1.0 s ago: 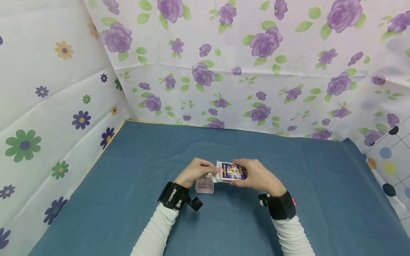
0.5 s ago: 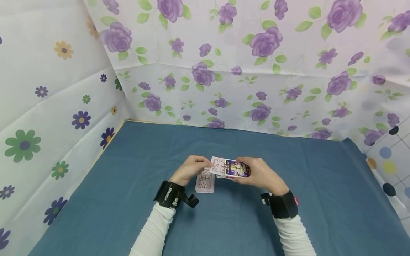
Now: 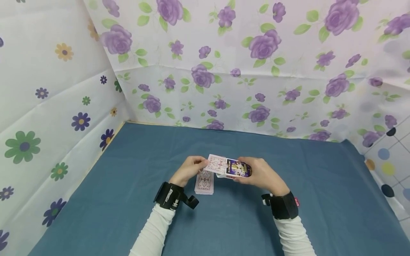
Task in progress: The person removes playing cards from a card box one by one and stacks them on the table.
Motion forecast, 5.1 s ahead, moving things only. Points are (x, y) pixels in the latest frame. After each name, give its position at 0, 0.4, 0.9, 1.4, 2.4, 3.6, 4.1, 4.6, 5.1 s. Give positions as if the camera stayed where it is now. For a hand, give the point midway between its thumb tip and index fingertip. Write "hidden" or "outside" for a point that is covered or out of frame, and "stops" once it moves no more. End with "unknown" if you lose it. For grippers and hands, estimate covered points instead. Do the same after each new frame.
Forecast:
red-backed playing card: (217, 164) (208, 162) (203, 177) (205, 180) (209, 184) stops
red-backed playing card: hidden hidden hidden hidden hidden (222, 169) (225, 169) (227, 166) (221, 155)
left hand: (206, 162) (196, 159) (197, 163) (202, 165) (218, 164) (216, 173) (219, 174) (212, 171) (200, 158)

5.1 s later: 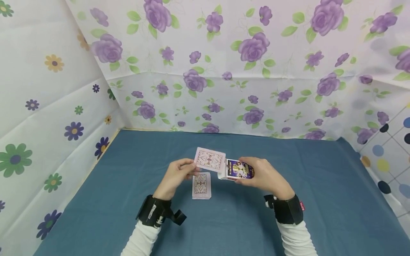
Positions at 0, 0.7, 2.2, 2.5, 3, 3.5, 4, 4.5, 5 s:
purple playing card box: (239, 169) (238, 170) (232, 174) (230, 175) (231, 175) (235, 172) stops
red-backed playing card: (209, 159) (188, 177) (199, 190) (199, 190) (199, 190) (199, 190) (199, 190) (199, 190) hidden
red-backed playing card: hidden hidden hidden hidden (213, 172) (210, 170) (201, 163) (192, 173) (196, 183)
left hand: (195, 163) (184, 163) (216, 175) (215, 180) (213, 178) (203, 169) (193, 155) (190, 157) (191, 167)
right hand: (234, 170) (232, 171) (226, 174) (225, 175) (225, 175) (229, 172) stops

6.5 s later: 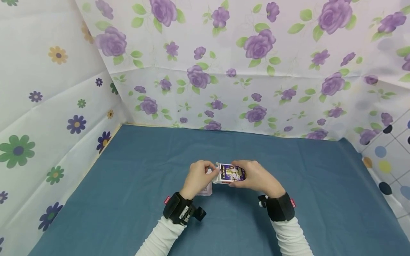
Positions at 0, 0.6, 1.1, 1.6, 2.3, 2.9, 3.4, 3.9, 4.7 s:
red-backed playing card: hidden hidden (216, 172) (213, 169) (208, 166) (197, 176) (200, 180) (202, 181) (202, 188)
left hand: (216, 170) (216, 176) (213, 174) (204, 168) (195, 162) (192, 161) (194, 167) (194, 168) (216, 174)

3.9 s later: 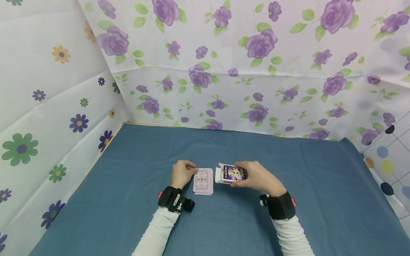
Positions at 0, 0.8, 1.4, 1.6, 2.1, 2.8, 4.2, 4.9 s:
red-backed playing card: hidden hidden hidden (214, 171) (213, 170) (210, 167) (201, 180) (201, 184)
left hand: (195, 167) (217, 173) (215, 178) (215, 178) (213, 173) (200, 168) (197, 167) (209, 161)

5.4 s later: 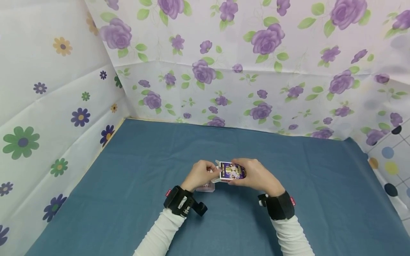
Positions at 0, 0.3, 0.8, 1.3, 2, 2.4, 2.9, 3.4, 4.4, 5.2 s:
red-backed playing card: hidden hidden hidden (216, 169) (214, 167) (214, 165) (212, 162) (202, 164) (202, 176) (205, 183)
left hand: (216, 173) (216, 173) (216, 172) (214, 171) (205, 167) (202, 164) (204, 159) (195, 152) (200, 164) (217, 168)

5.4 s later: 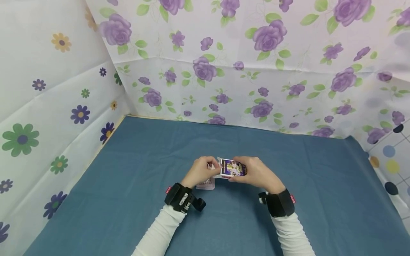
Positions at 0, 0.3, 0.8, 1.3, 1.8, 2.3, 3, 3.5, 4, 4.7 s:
red-backed playing card: hidden hidden (218, 168) (217, 167) (214, 164) (212, 161) (206, 165) (203, 167) (205, 175) (205, 178)
left hand: (217, 169) (217, 172) (215, 170) (213, 168) (204, 164) (204, 158) (197, 156) (196, 157) (199, 161) (214, 159)

